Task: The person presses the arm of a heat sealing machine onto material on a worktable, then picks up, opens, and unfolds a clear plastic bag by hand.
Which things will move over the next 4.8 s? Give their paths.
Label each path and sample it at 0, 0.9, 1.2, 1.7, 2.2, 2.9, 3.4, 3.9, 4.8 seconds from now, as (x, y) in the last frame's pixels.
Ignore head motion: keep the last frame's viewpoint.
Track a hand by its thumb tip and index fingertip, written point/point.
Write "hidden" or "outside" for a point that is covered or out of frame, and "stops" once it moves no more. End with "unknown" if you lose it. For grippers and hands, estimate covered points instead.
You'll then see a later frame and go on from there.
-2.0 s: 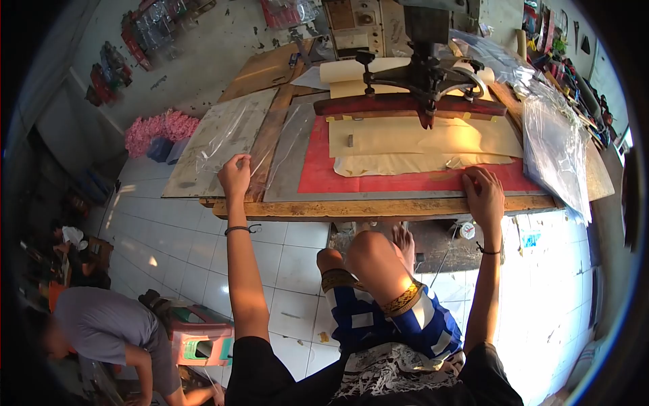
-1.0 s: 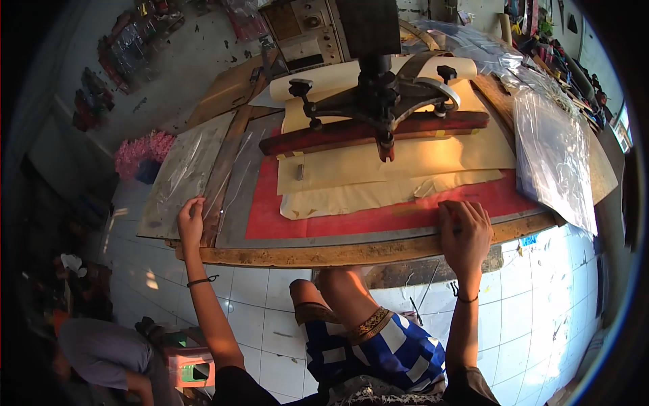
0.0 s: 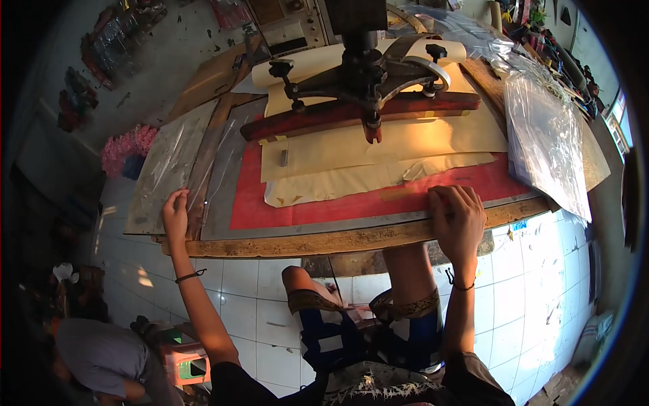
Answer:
clear plastic bag: (191, 167) (191, 167) (191, 167) (191, 167) (191, 167) (191, 167) (191, 167) (191, 167) (157, 169)
left hand: (183, 192)/(187, 192) (184, 191)/(186, 191) (184, 192)/(187, 190) (182, 192)/(185, 190) (182, 192)/(185, 190) (311, 265)/(342, 272) (336, 244)/(340, 252) (292, 293)/(296, 289) (165, 247)/(168, 235)
right hand: (438, 194)/(440, 192) (438, 195)/(440, 193) (439, 197)/(441, 195) (440, 196)/(442, 194) (440, 197)/(442, 194) (479, 240)/(467, 235) (463, 226)/(451, 227) (464, 228)/(454, 220) (463, 230)/(433, 243)

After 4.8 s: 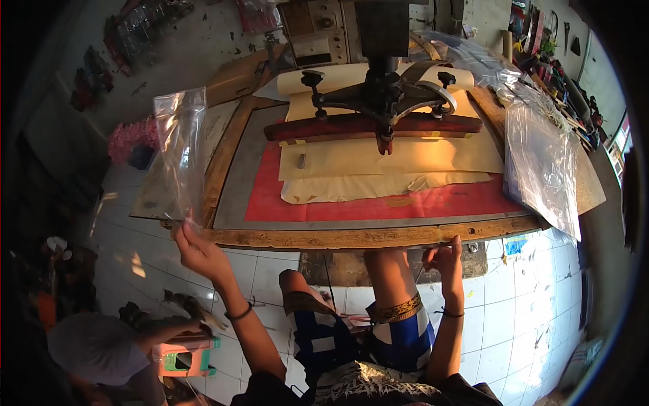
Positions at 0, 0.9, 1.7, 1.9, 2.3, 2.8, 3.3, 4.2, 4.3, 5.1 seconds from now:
clear plastic bag: (182, 154) (363, 270) (360, 270) (360, 270) (348, 259) (366, 260) (375, 232) (410, 237) stops
left hand: (185, 225)/(188, 216) (320, 338)/(273, 310) (331, 322)/(312, 283) (324, 331)/(323, 299) (316, 343)/(306, 293) (305, 284)/(301, 263) (291, 318)/(299, 272) (372, 327)/(374, 307) (370, 327)/(367, 302) (326, 301)/(342, 305)
right hand: (458, 239)/(430, 250) (450, 263)/(454, 245) (457, 305)/(455, 293) (491, 298)/(484, 274) (459, 317)/(465, 290) (443, 307)/(444, 290) (470, 279)/(469, 264) (475, 277)/(475, 269) stops

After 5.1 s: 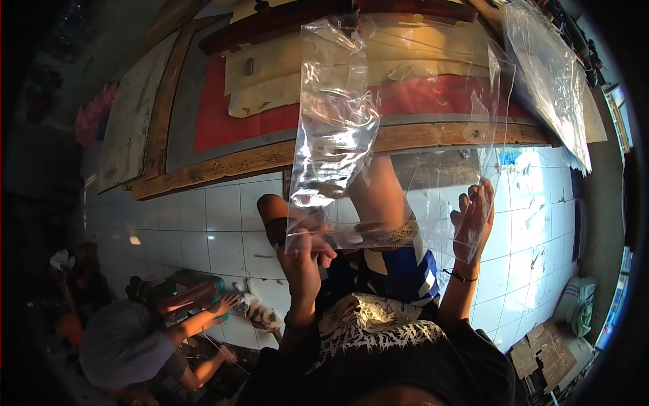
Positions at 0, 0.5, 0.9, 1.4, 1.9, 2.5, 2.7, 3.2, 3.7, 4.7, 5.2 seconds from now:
clear plastic bag: (398, 140) (395, 143) (386, 165) (383, 170) (381, 144) (361, 164) (363, 171) (365, 196) (362, 202) (377, 223) (376, 184)
left hand: (303, 231)/(324, 234) (352, 226)/(353, 195) (412, 218)/(366, 148) (360, 149)/(355, 127) (378, 120)/(350, 78) (340, 216)/(311, 134) (304, 198)/(254, 128) (300, 188)/(278, 122) (254, 158)/(233, 121) (254, 280)/(208, 145) (259, 185)/(250, 120)
right hand: (480, 195)/(482, 177) (468, 195)/(458, 191) (424, 301)/(406, 278) (413, 239)/(421, 196) (404, 137)/(402, 111) (397, 165)/(411, 118) (426, 146)/(431, 92) (431, 159)/(425, 122) (481, 127)/(473, 88) (552, 211)/(534, 100) (482, 121)/(475, 88)

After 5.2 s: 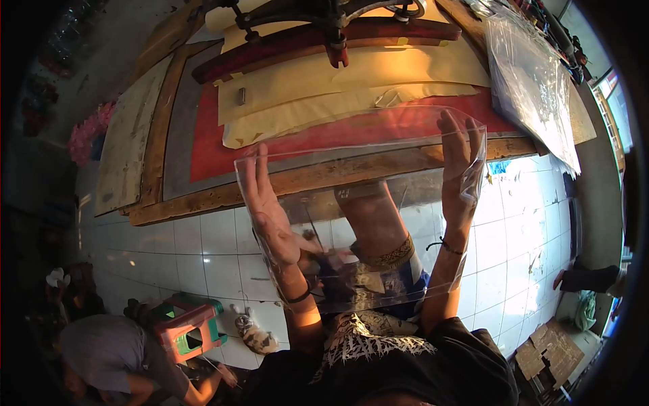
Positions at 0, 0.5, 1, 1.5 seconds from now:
clear plastic bag: (365, 213) (364, 233) (372, 255) (365, 239)
left hand: (256, 217)/(245, 155) (239, 237)/(220, 171) (220, 281)/(196, 211) (281, 239)/(287, 244)
right hand: (466, 144)/(458, 111) (505, 196)/(491, 126) (516, 207)/(501, 136) (456, 196)/(459, 215)

